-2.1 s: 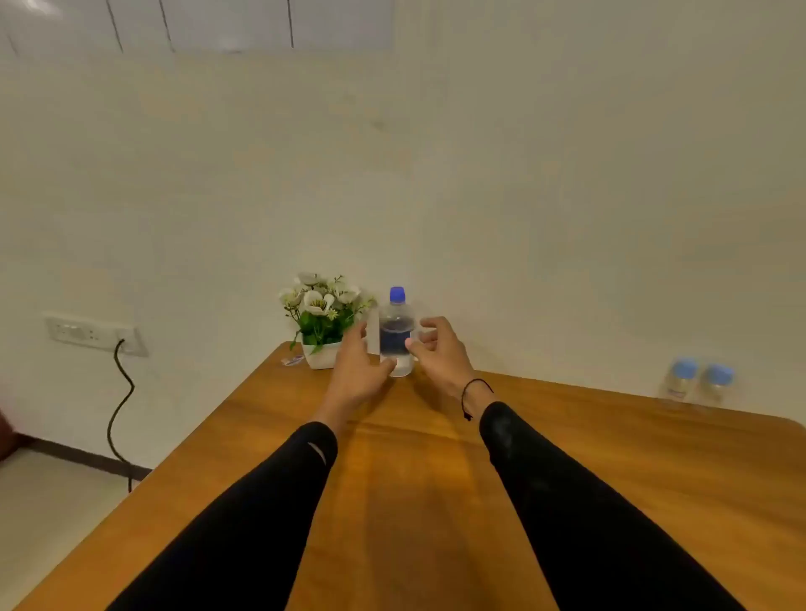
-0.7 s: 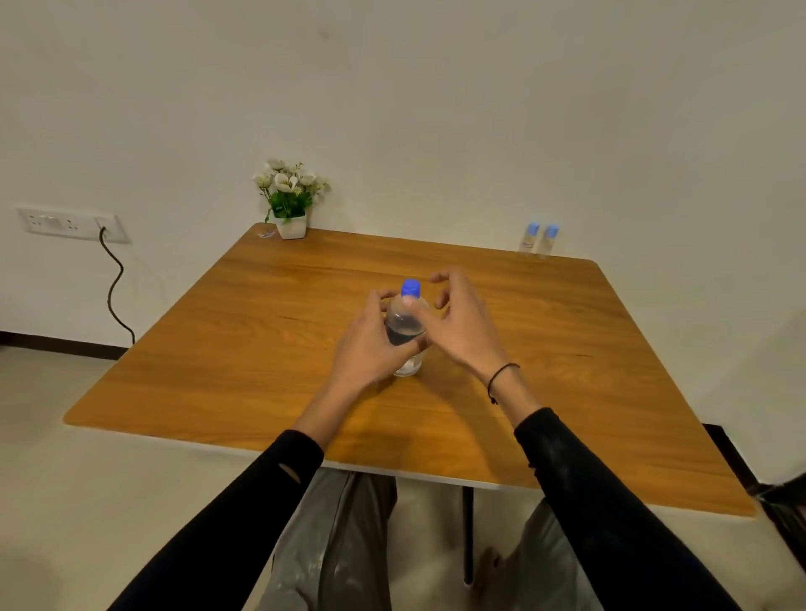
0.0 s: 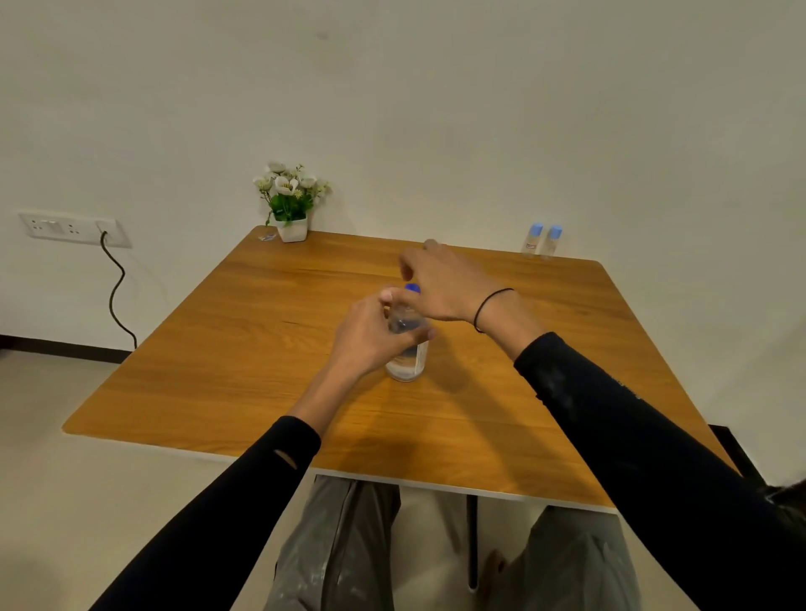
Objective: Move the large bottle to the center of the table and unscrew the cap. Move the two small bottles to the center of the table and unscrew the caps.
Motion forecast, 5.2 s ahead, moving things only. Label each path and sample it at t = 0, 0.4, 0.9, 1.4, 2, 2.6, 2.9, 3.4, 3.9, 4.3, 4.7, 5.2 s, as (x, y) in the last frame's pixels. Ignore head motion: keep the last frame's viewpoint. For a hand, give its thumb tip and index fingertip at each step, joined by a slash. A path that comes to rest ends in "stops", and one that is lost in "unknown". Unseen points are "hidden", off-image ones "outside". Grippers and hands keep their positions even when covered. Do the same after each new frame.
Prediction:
large clear plastic bottle: (407, 340) (407, 340) (407, 340) (406, 339) (406, 339) (406, 340) (406, 340) (406, 339) (395, 327) (386, 320) stops
dark blue screw cap: (413, 290) (413, 288) (411, 292) (411, 289) (411, 290) (411, 293) (411, 291) (412, 289) (453, 279) (446, 337) (453, 336) (453, 336)
left hand: (440, 328)/(410, 303) (443, 331)/(409, 302) (441, 332)/(410, 304) (439, 333)/(413, 307) (438, 335)/(412, 309) (433, 336)/(409, 313) (433, 336)/(409, 309) (433, 336)/(409, 310) (414, 329)/(398, 292) (409, 326)/(380, 275) (447, 312)/(441, 313) (539, 262)/(530, 260)
right hand: (385, 294)/(406, 280) (395, 296)/(409, 283) (390, 312)/(394, 279) (390, 298)/(412, 285) (381, 301)/(402, 277) (376, 311)/(395, 267) (393, 309)/(394, 283) (389, 297)/(405, 286) (448, 281)/(449, 273) (445, 345)/(455, 341) (477, 334)/(492, 322) (544, 286)/(553, 280)

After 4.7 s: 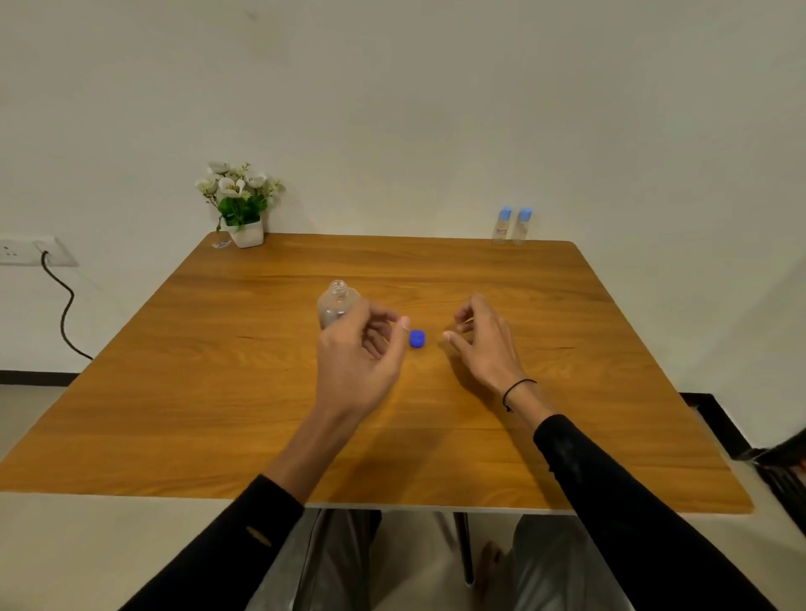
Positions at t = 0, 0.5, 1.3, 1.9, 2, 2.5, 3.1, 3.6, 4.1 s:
small clear bottle: (501, 229) (501, 229) (485, 262) (458, 373) stops
small clear bottle: (520, 231) (520, 231) (520, 231) (520, 231) (520, 231) (520, 231) (525, 236) (517, 389) (486, 429)
light blue screw cap: (505, 214) (505, 214) (488, 245) (462, 352) stops
light blue screw cap: (525, 214) (525, 214) (525, 214) (525, 214) (525, 214) (525, 214) (529, 221) (522, 363) (492, 404)
left hand: (401, 318)/(395, 320) (506, 249)/(497, 248) (474, 250)/(469, 241) (471, 376)/(460, 347) (474, 375)/(452, 329) (519, 225)/(517, 211) (511, 226)/(505, 213) (524, 385)/(523, 373) (490, 434)/(491, 415)
right hand: (445, 333)/(459, 320) (515, 274)/(523, 267) (479, 261)/(489, 266) (475, 378)/(468, 380) (468, 385)/(466, 360) (521, 254)/(538, 250) (519, 234)/(530, 234) (524, 386)/(523, 383) (498, 426)/(511, 401)

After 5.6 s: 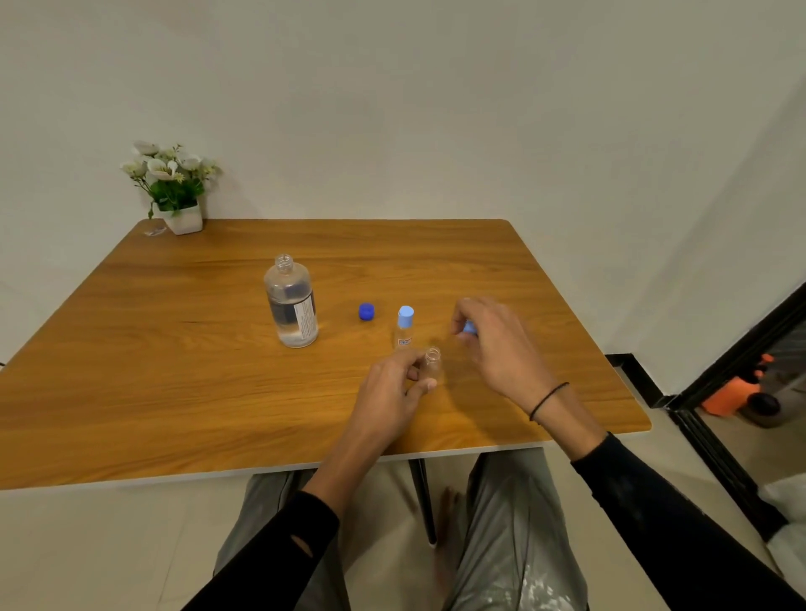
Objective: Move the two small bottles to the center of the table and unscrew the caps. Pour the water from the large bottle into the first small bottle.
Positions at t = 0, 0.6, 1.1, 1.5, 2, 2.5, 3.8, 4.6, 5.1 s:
large clear plastic bottle: (291, 304) (291, 304) (291, 304) (291, 304) (291, 304) (291, 304) (306, 297) (315, 301) (320, 293)
small clear bottle: (403, 338) (403, 338) (401, 339) (399, 339) (397, 325) (347, 340) (244, 317) (253, 325) (258, 323)
light blue screw cap: (405, 316) (405, 316) (404, 316) (404, 317) (435, 301) (439, 322) stops
light blue screw cap: (470, 329) (469, 351) stops
left hand: (435, 379)/(431, 351) (417, 332)/(401, 306) (408, 341)/(406, 343) (406, 340)/(403, 347) (409, 329)/(403, 315) (358, 342)/(351, 326) (259, 315)/(247, 290) (268, 325)/(259, 300) (270, 324)/(261, 300)
right hand: (466, 336)/(457, 333) (416, 294)/(430, 297) (404, 343)/(385, 319) (389, 339)/(386, 302) (437, 304)/(428, 303) (428, 290)/(422, 258) (301, 318)/(291, 260) (314, 323)/(298, 269) (323, 312)/(300, 264)

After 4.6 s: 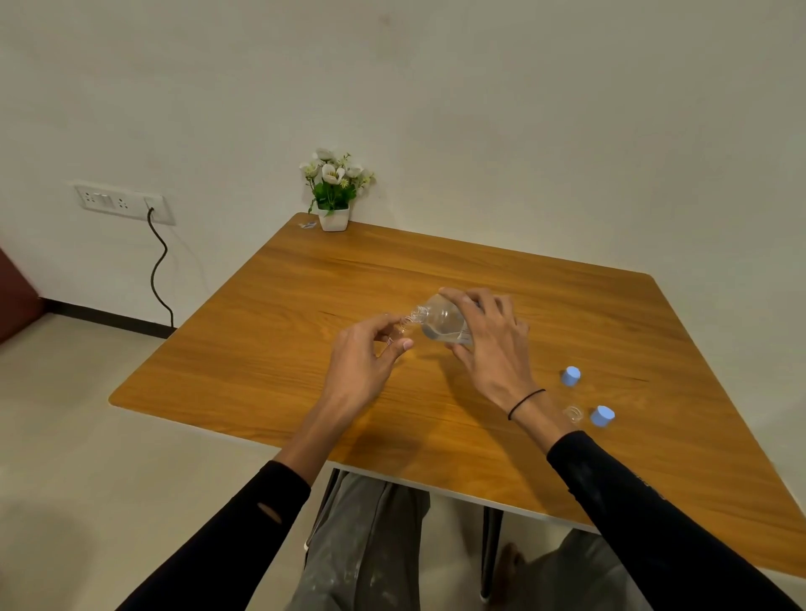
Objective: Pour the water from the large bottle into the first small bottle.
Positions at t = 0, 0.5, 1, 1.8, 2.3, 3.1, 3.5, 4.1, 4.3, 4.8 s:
large clear plastic bottle: (450, 322) (456, 316) (459, 315) (461, 311) (463, 309) (460, 307) (456, 310) (455, 325) stops
small clear bottle: (397, 334) (401, 334) (403, 334) (404, 330) (407, 328) (405, 326) (406, 323) (403, 338) (405, 349) (427, 366)
left hand: (411, 338)/(405, 312) (412, 337)/(407, 312) (414, 337)/(407, 311) (416, 336)/(407, 310) (419, 335)/(412, 310) (416, 333)/(413, 309) (415, 324)/(410, 302) (411, 338)/(406, 315) (413, 349)/(407, 326) (432, 370)/(429, 345)
right hand: (447, 345)/(448, 290) (458, 336)/(451, 287) (460, 335)/(451, 285) (463, 329)/(453, 282) (466, 325)/(455, 281) (465, 323)/(452, 278) (451, 331)/(456, 278) (426, 333)/(468, 297) (427, 334)/(472, 300) (533, 305)/(542, 294)

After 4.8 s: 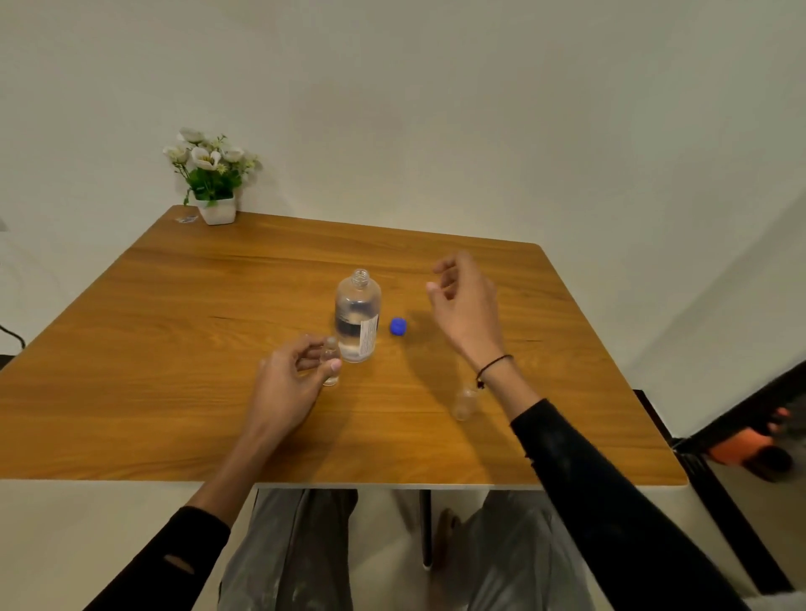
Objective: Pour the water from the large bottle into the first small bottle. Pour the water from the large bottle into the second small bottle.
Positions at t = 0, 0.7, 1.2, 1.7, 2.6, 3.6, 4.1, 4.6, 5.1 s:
large clear plastic bottle: (358, 317) (358, 317) (358, 317) (358, 317) (361, 311) (369, 300) stops
small clear bottle: (330, 362) (431, 350) (447, 330) stops
small clear bottle: (466, 402) (466, 402) (466, 402) (405, 379) (312, 324) stops
left hand: (337, 364)/(332, 339) (435, 364)/(430, 335) (433, 349)/(424, 320) (423, 394)/(413, 360) (333, 336)/(326, 322) stops
right hand: (429, 285)/(436, 273) (496, 341)/(488, 321) (510, 361)/(504, 338) (434, 378)/(437, 359) (357, 334)/(359, 276) (380, 321)/(361, 270) (382, 314)/(359, 268) (385, 307)/(359, 267) (384, 307)/(357, 267)

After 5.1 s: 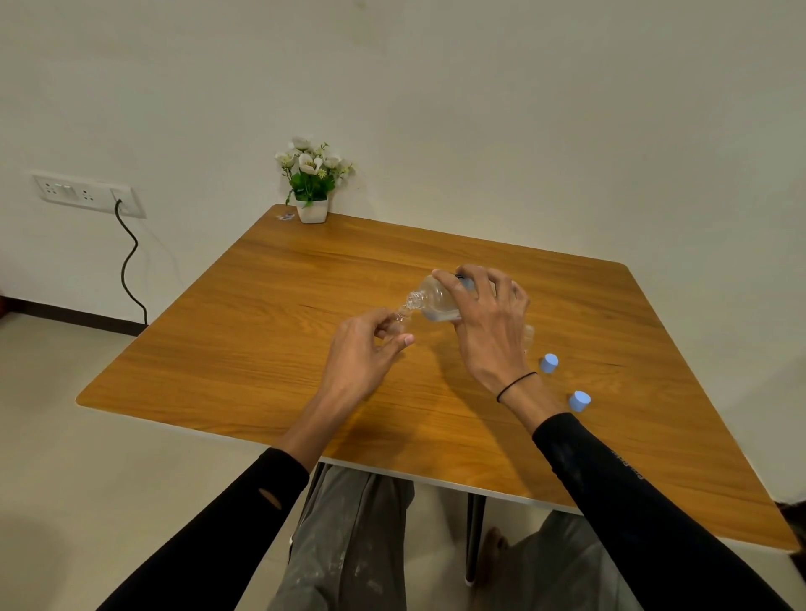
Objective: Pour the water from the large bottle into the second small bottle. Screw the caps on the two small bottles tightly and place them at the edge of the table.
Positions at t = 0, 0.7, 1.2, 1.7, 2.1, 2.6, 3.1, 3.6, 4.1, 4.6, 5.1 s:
large clear plastic bottle: (450, 297) (449, 296) (449, 294) (449, 292) (448, 292) (447, 292) (436, 303) (427, 315) stops
small clear bottle: (397, 324) (397, 324) (396, 322) (399, 321) (398, 320) (397, 319) (393, 316) (401, 361) (453, 376) (495, 379) (492, 383)
light blue screw cap: (578, 401) (578, 401) (578, 401) (578, 401) (578, 401) (578, 401) (578, 401) (578, 401) (555, 383) (528, 363) (508, 362)
left hand: (412, 336)/(405, 324) (412, 332)/(401, 316) (411, 330)/(400, 315) (412, 330)/(404, 318) (411, 331)/(404, 319) (411, 331)/(404, 317) (409, 326)/(402, 306) (413, 377)/(405, 354) (465, 395)/(460, 365) (504, 400)/(502, 373) (503, 398)/(496, 388)
right hand: (463, 312)/(443, 270) (462, 309)/(444, 268) (466, 307)/(443, 266) (464, 303)/(443, 264) (463, 303)/(442, 263) (463, 303)/(441, 264) (428, 321)/(438, 270) (404, 324)/(443, 286) (567, 379)/(567, 363) (528, 374)/(524, 359) (485, 368)/(531, 360)

